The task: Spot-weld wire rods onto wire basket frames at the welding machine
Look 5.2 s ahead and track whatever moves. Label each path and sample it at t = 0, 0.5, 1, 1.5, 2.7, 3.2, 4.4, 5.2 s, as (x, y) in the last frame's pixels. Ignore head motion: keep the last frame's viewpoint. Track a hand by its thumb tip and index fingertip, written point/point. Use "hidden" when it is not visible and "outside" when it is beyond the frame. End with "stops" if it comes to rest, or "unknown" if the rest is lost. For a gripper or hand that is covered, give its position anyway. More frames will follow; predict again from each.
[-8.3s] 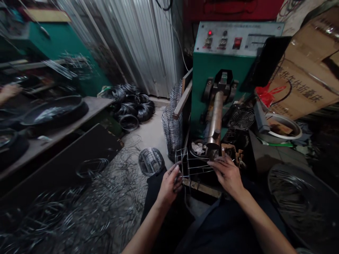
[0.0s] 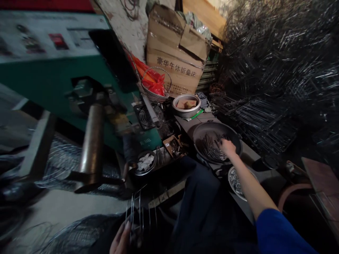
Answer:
wire basket frame: (141, 213) (114, 222) (103, 225) (113, 206) (112, 195) (109, 192) (125, 186) (116, 206)
bent wire rod: hidden (166, 166) (147, 192) (144, 185) (143, 175) (143, 173) (145, 171) (133, 189)
left hand: (132, 221)/(133, 217) (110, 241)/(113, 224) (96, 246)/(100, 226) (109, 216)/(108, 207) (109, 200)/(109, 193) (109, 197)/(108, 191) (114, 195)/(112, 191) (110, 223)/(108, 215)
right hand: (219, 143)/(221, 142) (173, 162)/(181, 165) (156, 179)/(171, 178) (152, 173)/(166, 172) (149, 164)/(163, 163) (150, 161)/(163, 160) unknown

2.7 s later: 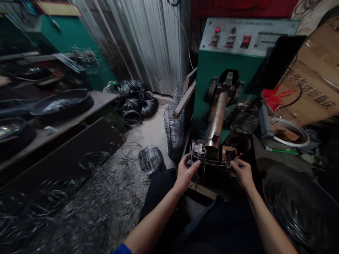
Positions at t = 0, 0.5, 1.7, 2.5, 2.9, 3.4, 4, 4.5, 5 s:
wire basket frame: (198, 158) (198, 155) (207, 160) (197, 167) (199, 168) (200, 164) (201, 162) (201, 164) (199, 174)
bent wire rod: (216, 163) (217, 162) (224, 164) (212, 168) (213, 165) (214, 162) hidden hidden hidden
bent wire rod: hidden hidden hidden (212, 178) (214, 176) (215, 172) (215, 169) (218, 173) (214, 184)
left hand: (200, 161)/(194, 154) (200, 159)/(194, 153) (204, 160)/(196, 155) (192, 175)/(187, 167) (196, 174)/(190, 165) (197, 170)/(191, 163) (198, 167)/(193, 161) (196, 170)/(190, 164) (193, 180)/(186, 173)

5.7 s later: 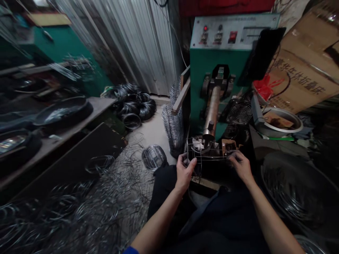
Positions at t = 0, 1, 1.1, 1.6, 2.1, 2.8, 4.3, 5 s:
wire basket frame: (199, 155) (201, 147) (201, 146) (198, 175) (198, 200) (195, 179) (202, 157) (203, 157)
left hand: (196, 158)/(189, 155) (199, 150)/(194, 148) (200, 155)/(193, 148) (192, 192)/(190, 191) (184, 215)/(184, 195) (188, 188)/(186, 179) (200, 165)/(192, 154) (200, 164)/(193, 154)
right hand: (229, 156)/(231, 161) (229, 146)/(230, 151) (229, 146)/(230, 150) (236, 168)/(235, 174) (231, 186)/(226, 188) (229, 176)/(227, 173) (221, 147)/(229, 154) (229, 156)/(231, 162)

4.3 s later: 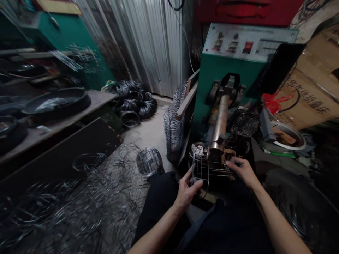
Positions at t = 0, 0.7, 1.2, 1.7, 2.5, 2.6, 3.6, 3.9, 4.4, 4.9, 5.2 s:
wire basket frame: (204, 169) (205, 169) (206, 165) (206, 161) (209, 179) (211, 192) (204, 225) (206, 225) (207, 223) stops
left hand: (202, 180)/(193, 164) (202, 179)/(194, 165) (201, 176)/(192, 162) (202, 170)/(193, 158) (196, 189)/(196, 181) (192, 202)/(197, 197) (197, 170)/(200, 168) (196, 167)/(199, 167) (195, 164)/(198, 166) (196, 164)/(198, 169) (195, 164)/(196, 169)
right hand: (226, 161)/(233, 169) (235, 172)/(235, 179) (226, 165)/(229, 172) (226, 161)/(230, 168) (245, 183)/(243, 175) (249, 191)/(242, 184) (221, 177)/(215, 170) (219, 172)/(214, 166) (220, 169)/(215, 164) stops

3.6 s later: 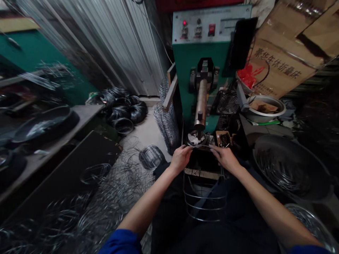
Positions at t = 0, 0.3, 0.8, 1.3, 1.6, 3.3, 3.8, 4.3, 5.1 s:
wire basket frame: (204, 189) (205, 188) (206, 187) (206, 187) (206, 185) (198, 179) (196, 172) (190, 156) (187, 152)
left hand: (191, 150)/(194, 148) (189, 147)/(192, 147) (188, 145)/(191, 146) (188, 145)/(191, 149) (188, 145)/(190, 149) (189, 185)/(186, 175) (192, 181)/(185, 172) (192, 171)/(183, 169) (190, 167)/(182, 165)
right hand: (212, 151)/(207, 147) (210, 147)/(206, 143) (210, 145)/(206, 142) stops

